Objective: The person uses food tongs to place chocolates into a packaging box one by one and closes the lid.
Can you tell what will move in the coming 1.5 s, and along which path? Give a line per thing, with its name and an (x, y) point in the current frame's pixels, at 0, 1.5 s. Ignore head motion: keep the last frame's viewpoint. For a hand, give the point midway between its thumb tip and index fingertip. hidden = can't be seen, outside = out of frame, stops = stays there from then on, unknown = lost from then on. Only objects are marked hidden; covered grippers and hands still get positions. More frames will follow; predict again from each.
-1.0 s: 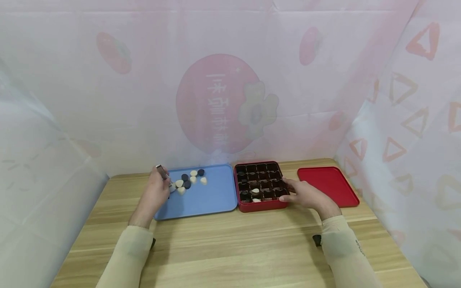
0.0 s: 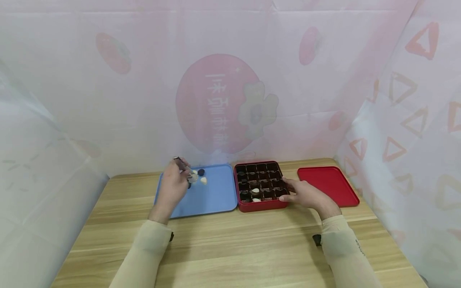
metal food tongs: (185, 168) (250, 167)
white oval chocolate: (192, 179) (254, 180)
left hand: (180, 168) (245, 165)

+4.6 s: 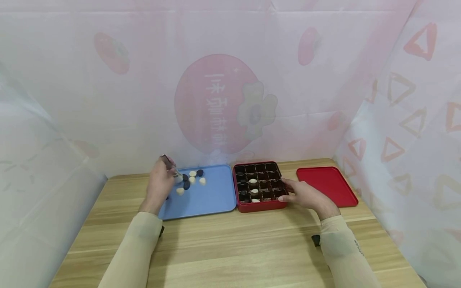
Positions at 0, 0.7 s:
metal food tongs: (171, 166) (201, 159)
white oval chocolate: (179, 179) (208, 169)
left hand: (167, 167) (195, 159)

